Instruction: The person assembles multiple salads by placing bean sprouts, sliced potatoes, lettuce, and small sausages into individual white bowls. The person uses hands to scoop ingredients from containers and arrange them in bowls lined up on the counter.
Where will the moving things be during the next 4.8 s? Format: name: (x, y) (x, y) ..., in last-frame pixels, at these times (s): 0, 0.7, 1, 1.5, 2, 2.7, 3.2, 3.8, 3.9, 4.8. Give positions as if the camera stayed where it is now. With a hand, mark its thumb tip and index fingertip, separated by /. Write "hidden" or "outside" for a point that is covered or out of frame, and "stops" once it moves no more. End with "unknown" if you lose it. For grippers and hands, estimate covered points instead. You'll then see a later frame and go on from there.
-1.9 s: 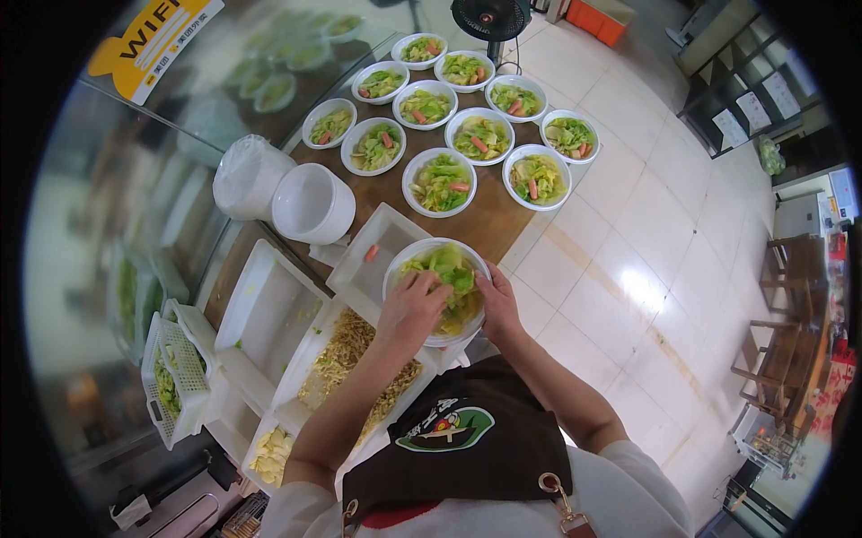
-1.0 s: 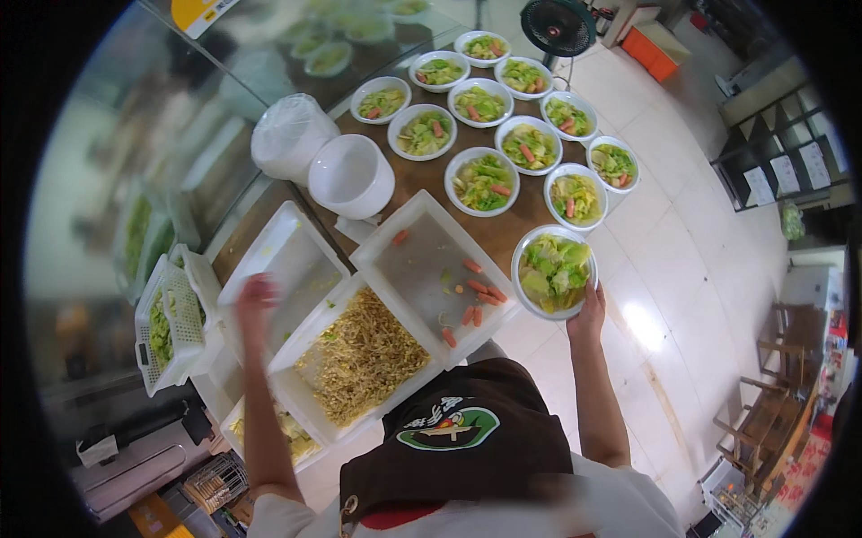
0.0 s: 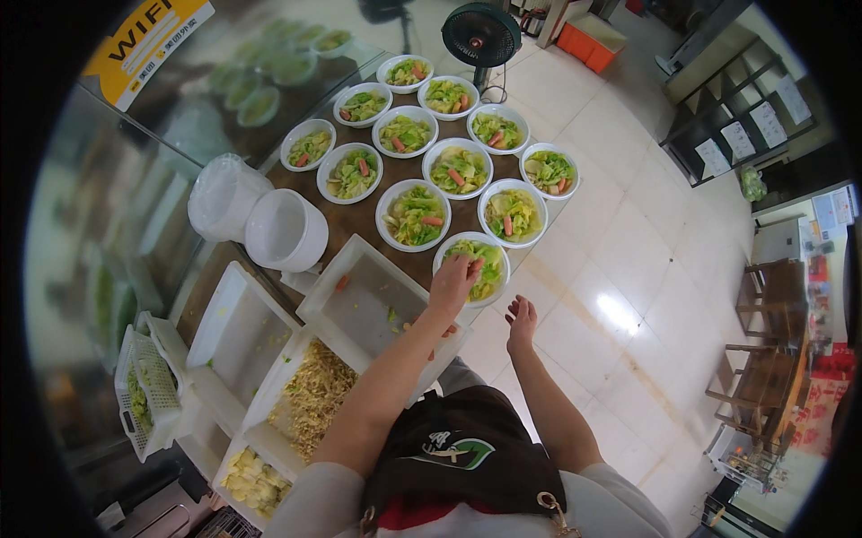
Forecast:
white salad bowl: (280, 227) (280, 227) (290, 220) (265, 204) (495, 376) (526, 375) (530, 374) (518, 365) (505, 365) (300, 473)
small clump of lettuce: hidden hidden hidden hidden hidden hidden (460, 253) (405, 249) (360, 264) hidden
left hand: (480, 273)/(472, 270) (302, 390)/(308, 382) (322, 445)/(319, 435) (319, 380)/(318, 370) (416, 326)/(421, 316) (444, 279)/(448, 270) (456, 274)/(464, 257) (405, 256)/(404, 239) (360, 273)/(355, 257) (267, 435)/(259, 424)
right hand: (522, 299)/(515, 297) (353, 246)/(358, 232) (328, 200)/(332, 180) (318, 165)/(308, 143) (524, 366)/(521, 347) (544, 380)/(541, 362) (547, 380)/(545, 362) (542, 365)/(538, 346) (534, 357)/(529, 336) (370, 422)/(359, 389)

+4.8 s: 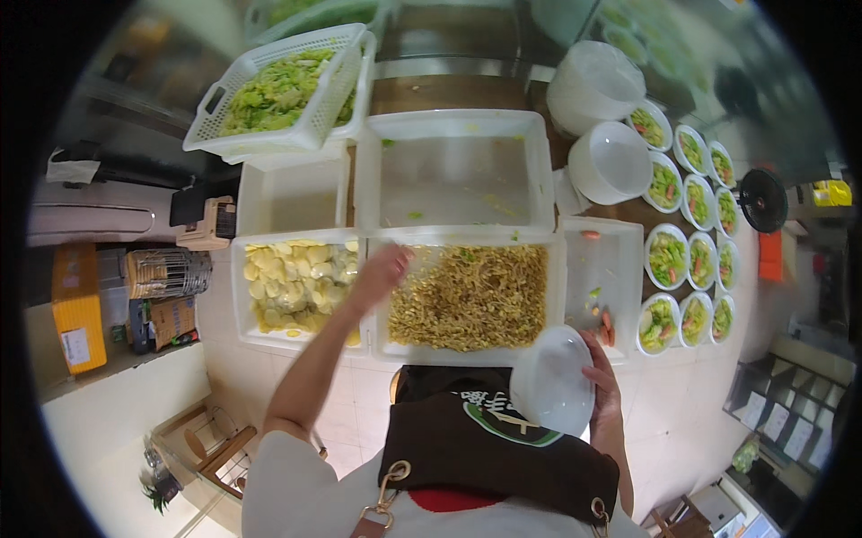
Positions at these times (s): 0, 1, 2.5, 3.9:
white salad bowl: (554, 382) (621, 345) (562, 314) (492, 298)
handful of bean sprouts: hidden hidden (426, 300) (507, 298)
left hand: (405, 267)/(408, 250) (517, 317)/(536, 286) (425, 315)/(428, 291) (503, 312)/(504, 303)
right hand: (591, 374)/(583, 335) (641, 369)/(640, 343) (596, 323)/(596, 303) (541, 287)/(530, 273)

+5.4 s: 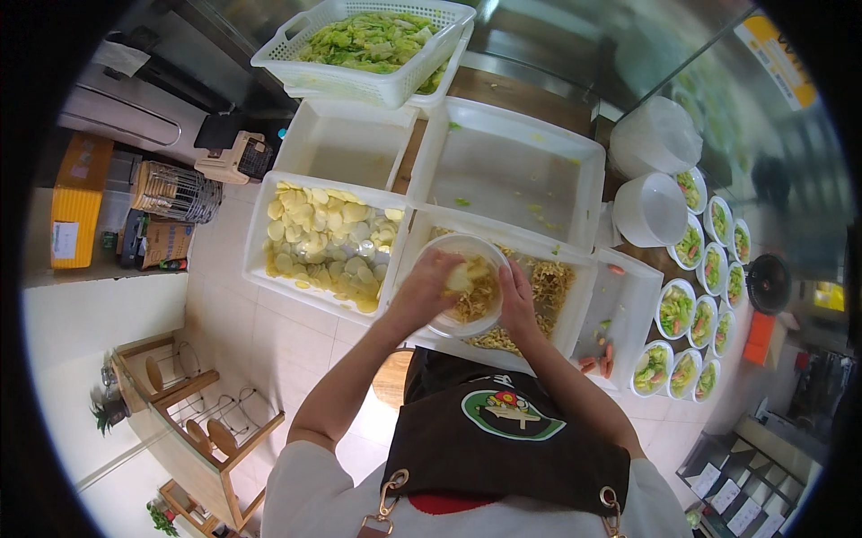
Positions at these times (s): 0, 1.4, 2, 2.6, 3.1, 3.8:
white salad bowl: (462, 284) (485, 289) (498, 267) (511, 270) (469, 179) (563, 249)
handful of chopped lettuce: hidden hidden hidden (365, 49) (396, 12) (586, 261)
handful of bean sprouts: (475, 299) (497, 308) (506, 284) (514, 287) (477, 206) hidden
handful of potato slices: (459, 277) (483, 282) (495, 258) (508, 259) (465, 172) (565, 220)
left hand: (450, 294)/(455, 262) (456, 277)/(454, 261) (353, 57)/(347, 37) (371, 51)/(368, 34) (389, 28)/(400, 11) (575, 263)/(587, 250)
right hand: (504, 270)/(493, 260) (531, 278)/(522, 265) (549, 263)/(539, 249) (561, 278)/(554, 266) (523, 182)/(508, 173) (610, 264)/(600, 247)

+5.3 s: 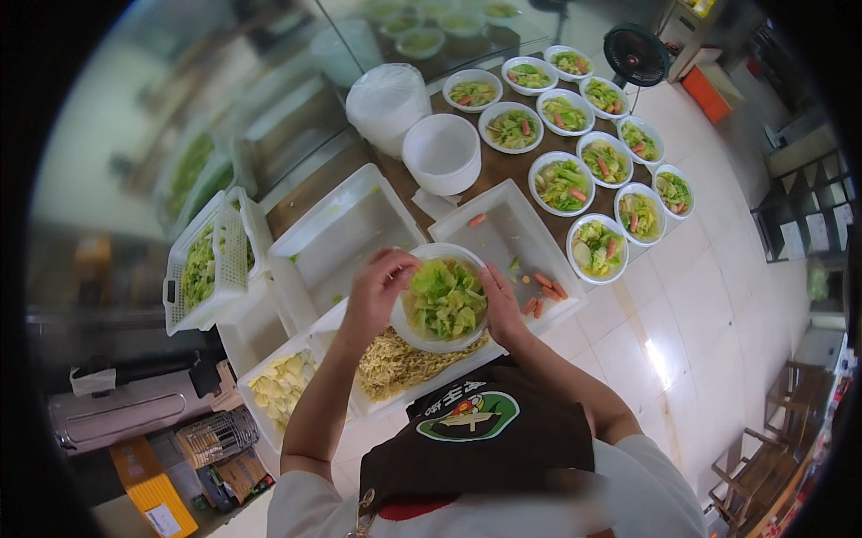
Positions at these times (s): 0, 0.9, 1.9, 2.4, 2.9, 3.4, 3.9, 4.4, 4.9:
white salad bowl: (442, 297) (609, 314) (587, 274) (551, 266) (534, 260) (645, 217) (676, 189) (675, 169) (669, 166)
small pink sausage: hidden (549, 277) (618, 264) (577, 248) (556, 247) (663, 228) (689, 200) (687, 180) (682, 175)
handful of chopped lettuce: (444, 297) (611, 313) (589, 265) (556, 268) (534, 262) (646, 219) (674, 189) (675, 171) (669, 166)
left hand: (408, 271)/(413, 266) (522, 283)/(531, 278) (593, 309)/(605, 291) (543, 270)/(549, 263) (176, 285)/(164, 275) (595, 282)/(622, 222) (683, 352)/(706, 282) (321, 410)/(314, 397) (370, 405)/(360, 390)
right hand: (485, 272)/(472, 263) (645, 323)/(637, 312) (622, 277)/(612, 264) (594, 258)/(580, 246) (580, 255)/(565, 245) (671, 241)/(666, 234) (696, 213)/(695, 211) (689, 192)/(683, 197) (479, 150)/(491, 144)

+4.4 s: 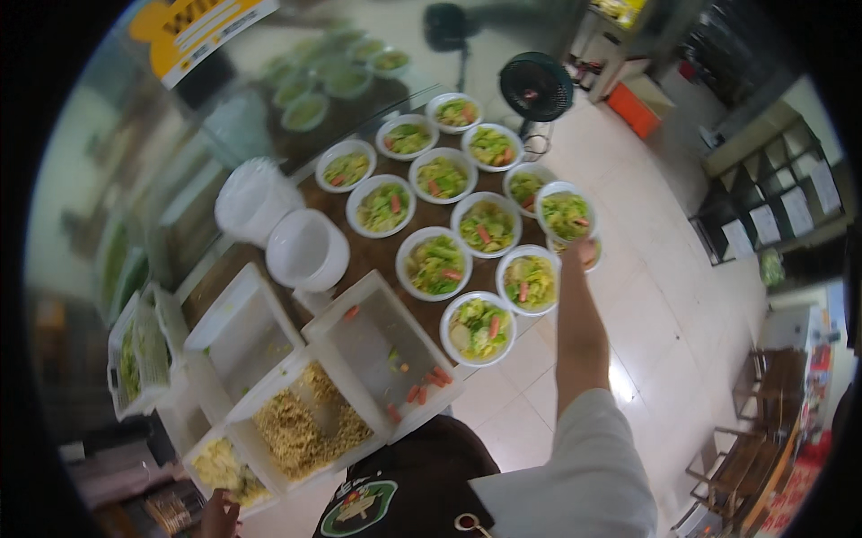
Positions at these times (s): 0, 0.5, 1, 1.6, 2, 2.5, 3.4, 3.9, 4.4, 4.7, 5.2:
white salad bowl: (566, 213) (546, 219) stops
white salad bowl: (304, 247) (304, 247) (292, 244) (305, 386) (273, 432) (301, 426) (270, 439) (252, 451) (256, 451) (250, 454) (232, 467)
small pink sausage: (580, 222) (563, 226) (563, 226) (563, 226) (563, 226) hidden hidden hidden hidden hidden hidden
handful of chopped lettuce: (566, 214) (546, 219) stops
handful of bean sprouts: hidden hidden hidden (273, 447) (274, 427) (326, 419) (295, 429) (279, 444) (288, 445) (279, 448) (259, 462)
handful of potato slices: hidden hidden hidden hidden hidden hidden (231, 486) (263, 440) (273, 441) (263, 445) (253, 465)
left hand: (234, 505)/(227, 495) (274, 499)/(264, 486) (297, 482)/(286, 471) (277, 457)/(271, 443) (277, 439)/(267, 424) (261, 489)/(245, 485) (240, 485)/(230, 478) (220, 465)/(212, 457) (228, 468)/(222, 464) (222, 469)/(213, 459) (236, 456)/(230, 446)
right hand: (586, 232)/(581, 238) (339, 243)/(353, 232) (324, 214)/(326, 193) (349, 354)/(352, 333) (293, 399)/(288, 389) (322, 393)/(334, 375) (285, 405)/(290, 388) (264, 419)/(265, 410) (274, 418)/(274, 411) (264, 421)/(263, 413) (243, 438)/(239, 430)

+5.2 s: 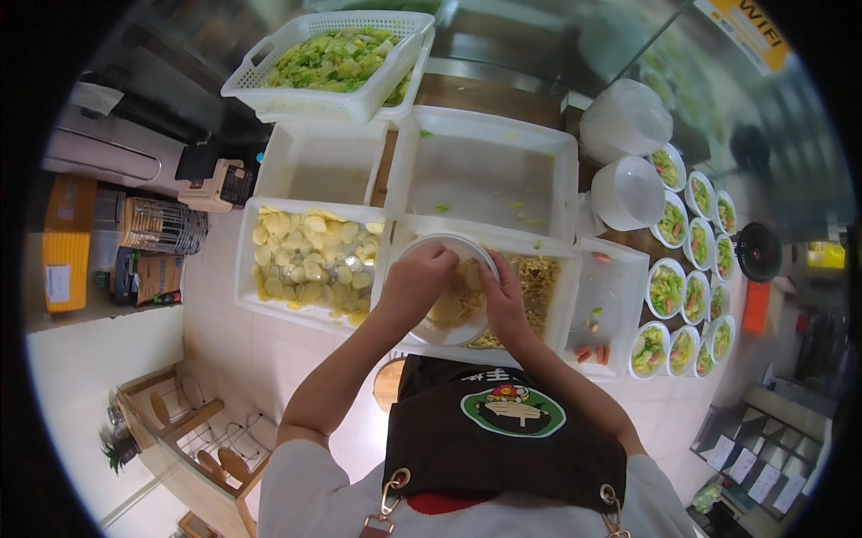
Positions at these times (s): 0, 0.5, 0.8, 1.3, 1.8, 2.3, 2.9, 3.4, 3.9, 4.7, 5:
white salad bowl: (448, 288) (469, 284) (472, 294) (476, 297) (484, 342) (488, 324) (534, 308) (503, 295) (547, 303) (568, 311) (531, 283)
handful of bean sprouts: (469, 304) (490, 306) (497, 315) (499, 322) (520, 356) (519, 344) (554, 324) (524, 317) hidden hidden hidden
handful of potato slices: (453, 299) (469, 289) (475, 301) (472, 305) (470, 340) (482, 332) (526, 310) (494, 296) (548, 306) (566, 314) (532, 282)
left hand: (445, 274)/(451, 259) (449, 300)/(468, 267) (455, 312)/(483, 285) (463, 287)/(465, 278) outside (481, 309)/(492, 287) (343, 302)/(311, 277) (331, 273)/(328, 260) (527, 307)/(545, 294) (358, 239)/(358, 231) (388, 266)/(398, 242)
right hand: (483, 268)/(478, 254) (513, 260)/(502, 246) (516, 265)/(504, 254) (527, 271)/(514, 259) (560, 303)/(540, 282) (554, 292)/(537, 269) (579, 298)/(580, 289) (550, 286)/(551, 270) (589, 302)/(582, 288) (604, 322)/(599, 308) (579, 284)/(571, 268)

